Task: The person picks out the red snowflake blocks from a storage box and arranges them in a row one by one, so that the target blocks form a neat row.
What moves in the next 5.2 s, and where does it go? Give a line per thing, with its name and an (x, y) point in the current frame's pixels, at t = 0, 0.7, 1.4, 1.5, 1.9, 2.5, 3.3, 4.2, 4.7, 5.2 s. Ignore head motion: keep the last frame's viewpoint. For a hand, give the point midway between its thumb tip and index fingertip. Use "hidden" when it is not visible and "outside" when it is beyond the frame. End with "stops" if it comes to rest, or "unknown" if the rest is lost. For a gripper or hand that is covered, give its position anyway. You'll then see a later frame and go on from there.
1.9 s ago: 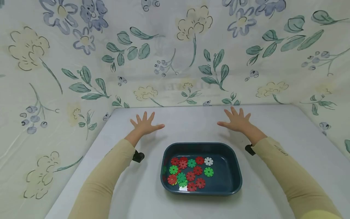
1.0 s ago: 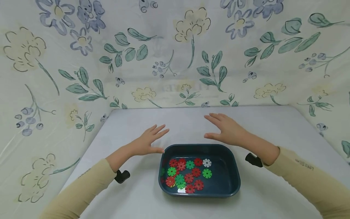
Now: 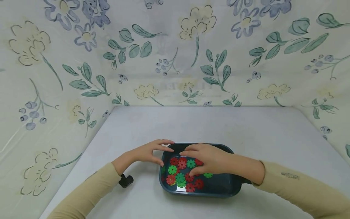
red snowflake block: (171, 179) (171, 179) (171, 179) (171, 179) (171, 181) (172, 184) (174, 176) (184, 154) (201, 131) (218, 115)
right hand: (181, 165) (172, 176) (166, 180) (166, 180) (166, 181) (165, 181) (167, 179) (179, 156) (195, 132) (212, 115)

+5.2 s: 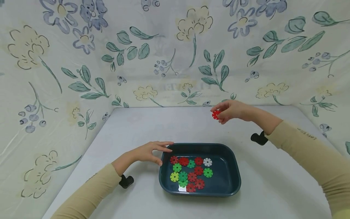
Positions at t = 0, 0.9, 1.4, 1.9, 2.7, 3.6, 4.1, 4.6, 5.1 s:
red snowflake block: (216, 114) (246, 101) (254, 106) (256, 114) (254, 125) stops
right hand: (211, 115) (241, 99) (250, 104) (253, 114) (251, 126) (251, 119) (234, 118) (208, 139) (191, 164)

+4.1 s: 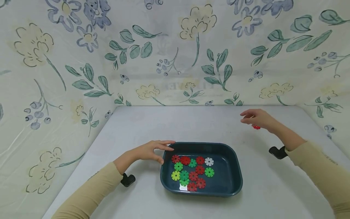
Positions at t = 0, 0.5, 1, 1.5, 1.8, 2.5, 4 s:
right hand: (237, 118) (210, 139) (192, 164) (185, 177) (184, 181) (189, 186) (194, 180)

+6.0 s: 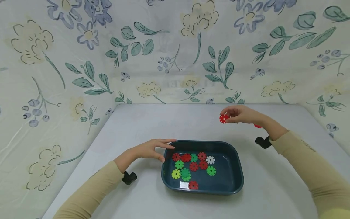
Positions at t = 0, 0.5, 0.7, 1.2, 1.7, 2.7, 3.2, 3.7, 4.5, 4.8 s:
red snowflake block: (224, 119) (238, 114) (243, 115) (247, 120) (248, 125) stops
right hand: (219, 119) (234, 114) (239, 114) (244, 119) (245, 124) (244, 124) (250, 113) (237, 115) (194, 151) (188, 165)

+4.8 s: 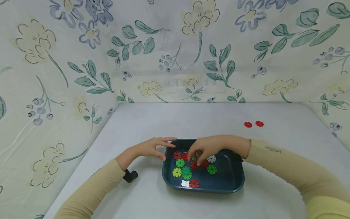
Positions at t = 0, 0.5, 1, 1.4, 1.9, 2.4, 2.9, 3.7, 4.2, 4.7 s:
red snowflake block: (194, 184) (194, 184) (194, 183) (194, 182) (193, 174) (193, 173) (192, 172) (194, 146) (212, 121) (228, 113)
right hand: (189, 164) (186, 180) (188, 182) (189, 179) (188, 172) (189, 174) (188, 172) (191, 145) (209, 121) (226, 113)

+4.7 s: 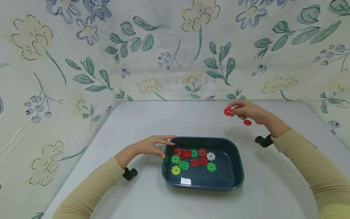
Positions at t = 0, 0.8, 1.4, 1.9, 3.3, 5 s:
red snowflake block: (228, 111) (237, 117) (238, 122) stops
right hand: (225, 111) (235, 116) (236, 121) (235, 123) (235, 104) (245, 120)

